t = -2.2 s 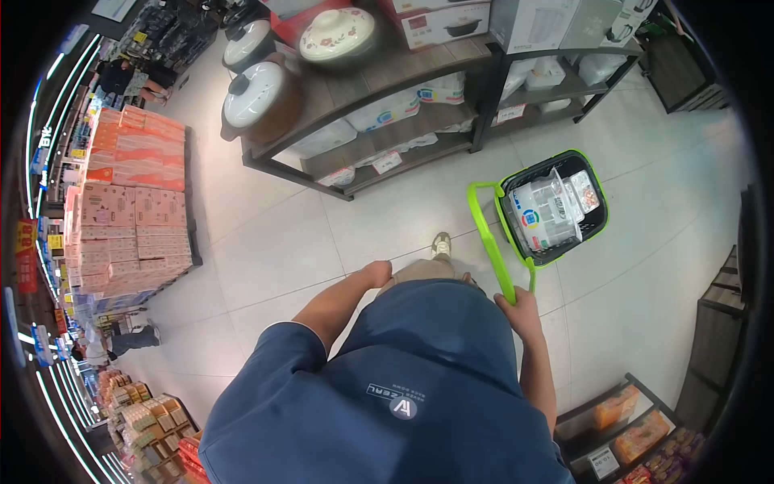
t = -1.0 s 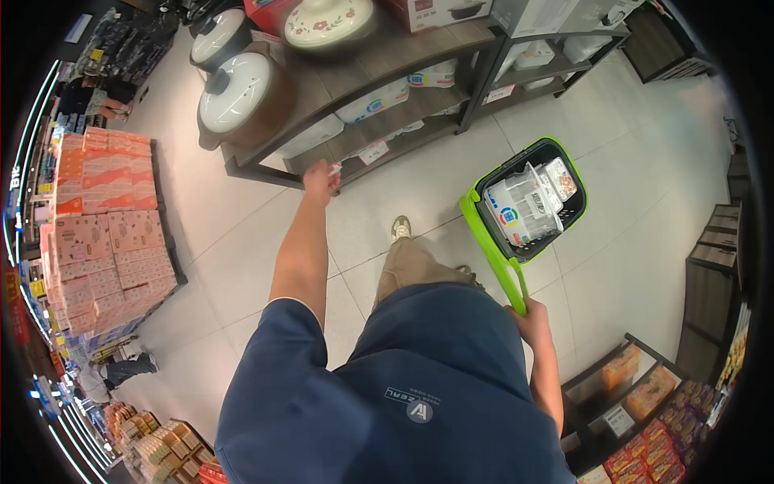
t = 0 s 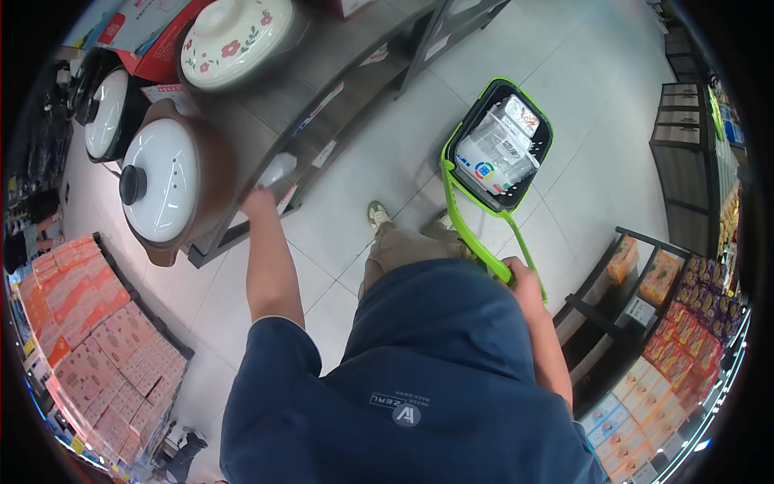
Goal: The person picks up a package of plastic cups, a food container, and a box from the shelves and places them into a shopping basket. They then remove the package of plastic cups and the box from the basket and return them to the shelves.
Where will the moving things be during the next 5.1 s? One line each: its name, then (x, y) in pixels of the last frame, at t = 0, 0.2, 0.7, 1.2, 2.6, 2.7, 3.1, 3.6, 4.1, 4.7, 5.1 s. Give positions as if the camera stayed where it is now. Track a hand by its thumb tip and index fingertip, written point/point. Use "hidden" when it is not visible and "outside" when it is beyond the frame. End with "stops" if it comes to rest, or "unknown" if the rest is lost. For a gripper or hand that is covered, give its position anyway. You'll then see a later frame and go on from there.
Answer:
black and green shopping basket: (497, 149) (504, 152) (524, 163) (557, 178) (566, 228) (564, 230) (564, 232) (567, 231) (573, 221) (582, 204) (594, 203)
package of plastic cups: (277, 171) (280, 181) (315, 202) (389, 208) (425, 351) (433, 357) (433, 342) (449, 342) (468, 283) (540, 201) (567, 177)
left hand: (240, 188)/(235, 189) (251, 193)/(252, 193) (307, 217)/(302, 210) (368, 253)/(367, 234) outside/(346, 471) outside/(367, 481) outside/(374, 474) outside (470, 457)/(474, 414) (643, 280)/(626, 248) (668, 254)/(646, 229)
right hand: (500, 280)/(505, 268) (501, 278)/(507, 267) (521, 256)/(528, 249) (539, 235)/(544, 225) (552, 249)/(553, 244) (552, 250)/(555, 245) (554, 255)/(556, 251) (545, 268)/(546, 265) (543, 278)/(544, 274) (557, 265)/(558, 247) (565, 260)/(564, 243)

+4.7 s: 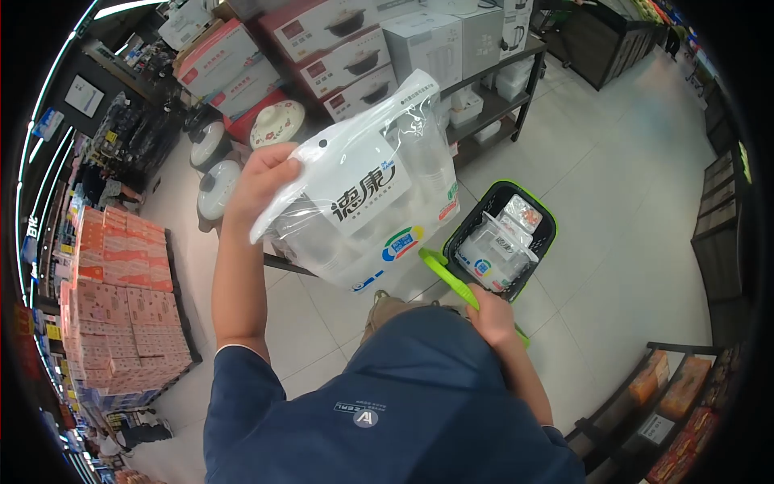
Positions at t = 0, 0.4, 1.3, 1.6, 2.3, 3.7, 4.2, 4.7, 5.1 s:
black and green shopping basket: (499, 244) (513, 241) (540, 215) (534, 199) (528, 201) (508, 242) (449, 313) (387, 345) (348, 363)
package of plastic cups: (366, 196) (383, 187) (474, 233) (488, 272) (482, 285) (496, 256) stops
left hand: (299, 163)/(313, 162) (373, 163)/(379, 165) (499, 206)/(498, 201) (509, 223)/(507, 217) (513, 222)/(515, 225) (361, 380)/(362, 384) (321, 426)/(325, 425) unknown
right hand: (471, 308)/(475, 291) (474, 300)/(474, 282) (479, 297)/(479, 291) (475, 296)/(476, 293) (486, 295)/(488, 294) (426, 351)/(438, 356) (390, 390)/(398, 393) unknown

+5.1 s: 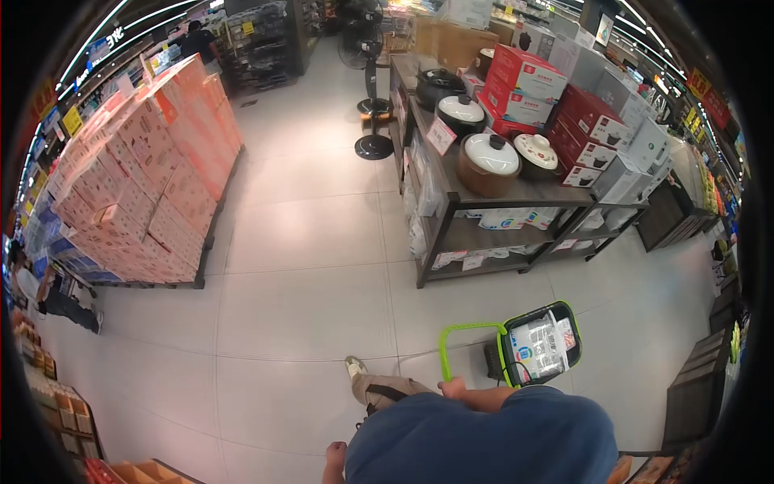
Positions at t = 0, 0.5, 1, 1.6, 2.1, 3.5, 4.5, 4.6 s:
black and green shopping basket: (538, 346) (484, 319) (421, 310) (337, 271) (337, 231) (321, 182) (344, 180) (346, 175)
left hand: (345, 445)/(345, 445) (269, 412)/(269, 418) (211, 334)/(214, 336) (206, 312)/(206, 315) (191, 243)/(192, 247) (228, 175)/(229, 177) (249, 182)/(250, 184) (256, 178)/(257, 181)
right hand: (442, 385)/(448, 389) (381, 340)/(385, 348) (353, 321)/(358, 325) (286, 268)/(292, 270) (300, 200)/(303, 201) (323, 198)/(320, 205) (329, 196)/(329, 199) (331, 190)/(331, 192)

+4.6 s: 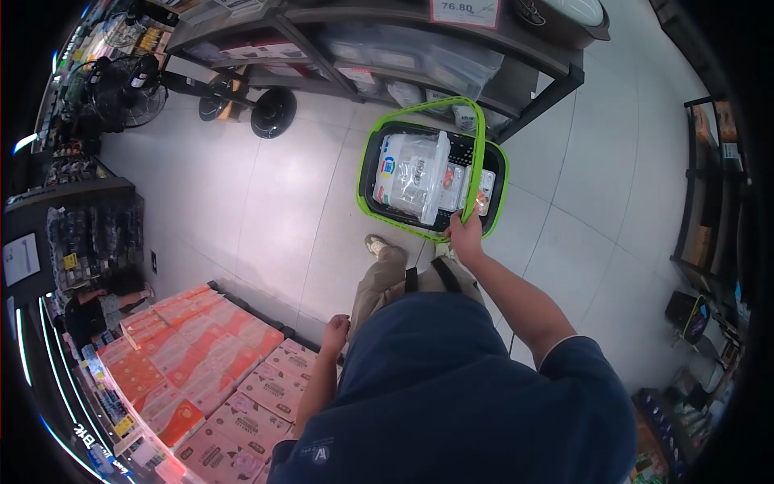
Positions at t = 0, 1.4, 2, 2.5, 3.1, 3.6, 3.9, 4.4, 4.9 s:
black and green shopping basket: (432, 178) (368, 158) (326, 163) (282, 196) (256, 221) (255, 236) (260, 254) (282, 257) (261, 253)
left hand: (349, 321)/(350, 318) (318, 301)/(318, 302) (316, 311)/(317, 313) (236, 273)/(225, 262) (217, 257)/(215, 254) (227, 307)/(225, 304) (266, 342)/(263, 342) (344, 339)/(339, 335) (304, 351)/(306, 347)
right hand: (457, 215)/(459, 216) (418, 185)/(418, 187) (317, 173)/(319, 171) (247, 264)/(251, 253) (240, 295)/(245, 280) (260, 322)/(260, 311) (298, 340)/(293, 331) (378, 332)/(381, 323) (350, 335)/(358, 325)

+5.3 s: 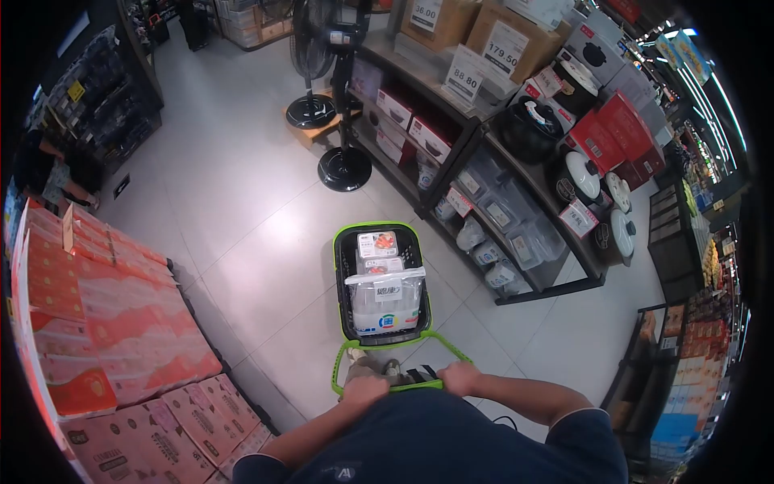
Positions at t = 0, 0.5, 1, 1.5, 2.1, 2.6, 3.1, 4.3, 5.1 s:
black and green shopping basket: (382, 286) (378, 285) (392, 278) (454, 271) (478, 264) (463, 241) (414, 202) (388, 177) (398, 169)
left hand: (382, 390)/(378, 393) (396, 388)/(391, 389) (407, 382)/(402, 382) (432, 370)/(425, 371) (475, 355)/(467, 358) (481, 324)/(472, 327) (461, 271)/(451, 264) (415, 248)/(406, 244) (402, 247)/(399, 245)
right hand: (448, 386)/(448, 382) (451, 392)/(457, 387) (465, 371)/(470, 362) (489, 333)/(492, 326) (504, 296)/(505, 294) (509, 266)/(514, 265) (492, 224)/(497, 223) (456, 206)/(461, 204) (509, 208)/(506, 214)

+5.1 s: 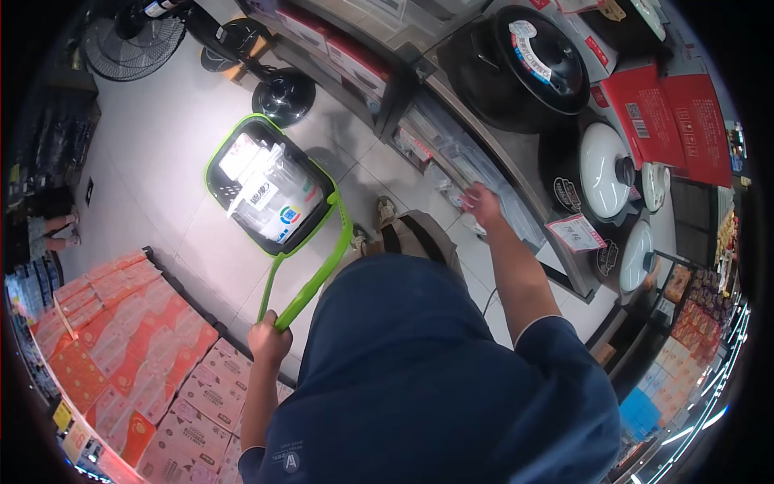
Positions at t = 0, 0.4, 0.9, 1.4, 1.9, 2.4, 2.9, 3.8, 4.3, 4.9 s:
black and green shopping basket: (271, 186) (277, 168) (271, 157) (272, 162) (286, 172) (246, 220) (205, 276) (181, 194) (186, 189) (205, 208)
clear plastic food container: hidden hidden hidden hidden (481, 159) (389, 224) (271, 258) (177, 167) (175, 169) (177, 185)
left hand: (281, 324)/(276, 325) (279, 320)/(275, 319) (294, 321)/(287, 321) (299, 321)/(291, 323) (273, 321)/(267, 323) (275, 343)/(268, 344) (272, 352)/(267, 352) (213, 298)/(206, 289) (215, 300)/(212, 290) (254, 332)/(250, 327)
right hand: (473, 185)/(471, 185) (515, 177)/(504, 167) (512, 165)/(501, 158) (522, 173)/(511, 164) (499, 181)/(499, 188) (449, 197)/(450, 200) (370, 170)/(369, 176) (231, 142)/(231, 149) (236, 160)/(237, 164) (355, 182)/(359, 183)

